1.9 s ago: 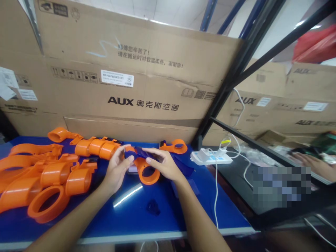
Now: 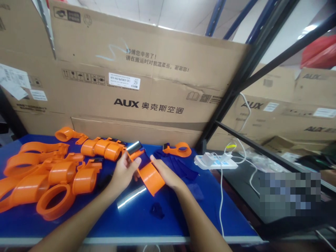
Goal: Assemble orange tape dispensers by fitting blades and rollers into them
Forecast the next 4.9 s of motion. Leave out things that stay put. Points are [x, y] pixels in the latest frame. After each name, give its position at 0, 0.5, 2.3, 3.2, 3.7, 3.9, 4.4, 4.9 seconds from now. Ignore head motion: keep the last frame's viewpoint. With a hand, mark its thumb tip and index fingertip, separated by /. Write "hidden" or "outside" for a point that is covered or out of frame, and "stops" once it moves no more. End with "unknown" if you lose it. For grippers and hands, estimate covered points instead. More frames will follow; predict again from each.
orange tape dispenser: [148, 174] [140, 157] [127, 155] stops
orange tape dispenser: [55, 200] [55, 200] [32, 198] [148, 167] [139, 178] [132, 170] stops
dark blue plastic sheet: [145, 158] [135, 148] hidden hidden hidden hidden hidden hidden
left hand: [140, 157]/[138, 152] [129, 147]/[130, 146] [49, 214]/[61, 215] [143, 151]/[144, 143] [141, 158]/[142, 156] [132, 152]/[134, 157] [129, 150]/[129, 155] [131, 151]/[131, 158]
right hand: [151, 154]/[147, 167] [147, 168]/[142, 165] [88, 174]/[96, 190] [159, 145]/[154, 138] [149, 150]/[145, 146] [152, 151]/[148, 155] [142, 191]/[143, 192] [144, 188]/[145, 187]

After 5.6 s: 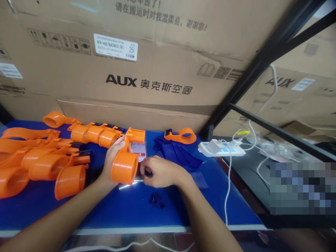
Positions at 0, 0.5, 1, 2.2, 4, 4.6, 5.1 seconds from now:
orange tape dispenser: [127, 160] [126, 162] hidden [128, 172] [123, 174] [129, 178] [130, 179]
thin metal blade: [135, 182] [136, 182] [148, 145] [141, 136] hidden hidden hidden
right hand: [147, 178]/[144, 177] [145, 177]/[143, 178] [151, 149]/[151, 152] [154, 136]/[151, 134] [159, 151]/[162, 147] [158, 153]/[163, 150] [161, 153]/[163, 152]

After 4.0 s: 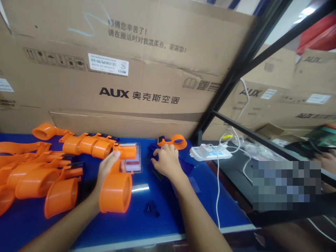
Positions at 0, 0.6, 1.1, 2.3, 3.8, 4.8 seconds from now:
orange tape dispenser: [117, 184] [123, 187] [124, 188] [126, 188] [129, 196] [130, 188]
black roller: [159, 174] hidden hidden [152, 149] [135, 159] [128, 151]
left hand: [120, 150]/[119, 159] [127, 154]/[125, 162] [128, 155]/[126, 163] [130, 156]/[130, 160] [135, 159]/[130, 164] [128, 153]/[127, 157]
right hand: [153, 158]/[155, 154] [152, 161]/[156, 157] [154, 160]/[156, 158] [149, 147]/[151, 146] [151, 166]/[152, 158] [146, 150]/[148, 147]

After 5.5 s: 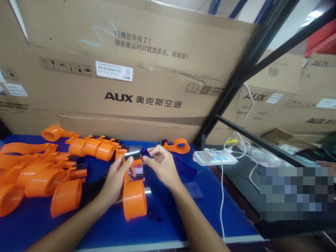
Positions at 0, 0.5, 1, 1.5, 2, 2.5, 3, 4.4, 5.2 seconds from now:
orange tape dispenser: [134, 192] [128, 188] [129, 190] [130, 190] [129, 195] [131, 206] [129, 204] [131, 195] [139, 188]
small blue plastic piece: [145, 153] [137, 153] [137, 158] [136, 158] [140, 159] [142, 169] [135, 167] [128, 159] [126, 159]
dark blue plastic sheet: hidden hidden hidden hidden hidden hidden hidden [157, 150] [148, 156]
left hand: [132, 157]/[133, 158] [129, 153]/[129, 156] [131, 157]/[129, 158] [132, 158]/[130, 158] [134, 162]/[134, 151] [143, 180]/[139, 149] [142, 170]/[142, 155] [132, 158]/[138, 153] [130, 159]/[134, 148]
right hand: [143, 157]/[152, 157] [140, 160]/[140, 159] [140, 161]/[140, 164] [140, 162]/[141, 165] [145, 158]/[144, 159] [143, 162]/[139, 156] [138, 162]/[145, 161] [160, 149]/[157, 142] [142, 160]/[144, 142]

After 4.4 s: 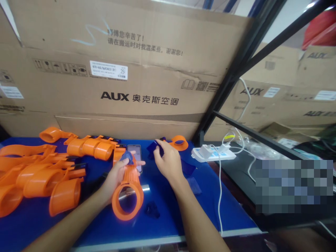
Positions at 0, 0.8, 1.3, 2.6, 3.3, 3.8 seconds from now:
orange tape dispenser: [129, 193] [137, 185] [138, 173] [125, 159] stops
dark blue plastic sheet: [155, 148] [145, 153] [142, 153] [140, 161] stops
left hand: [129, 157]/[135, 152] [127, 157]/[131, 146] [126, 160]/[122, 147] [125, 167]/[122, 145] [129, 160]/[122, 152] [126, 161]/[122, 145]
right hand: [158, 146]/[155, 139] [138, 157]/[141, 140] [137, 162]/[136, 143] [132, 173]/[133, 149] [133, 169]/[131, 151] [132, 170]/[135, 147]

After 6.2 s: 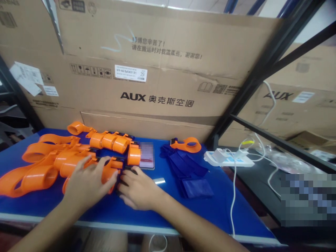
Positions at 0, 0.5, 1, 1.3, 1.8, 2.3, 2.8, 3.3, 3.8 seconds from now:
orange tape dispenser: hidden hidden [68, 151] [71, 143] [147, 159] [154, 168] [143, 166] stops
right hand: [121, 196]/[121, 189] [124, 195]/[122, 184] [124, 193]/[121, 181] [128, 187]/[124, 177] [164, 138]/[159, 131] [163, 139]/[159, 144] [161, 182]/[159, 175] [163, 175]/[163, 178] [163, 178]/[160, 179]

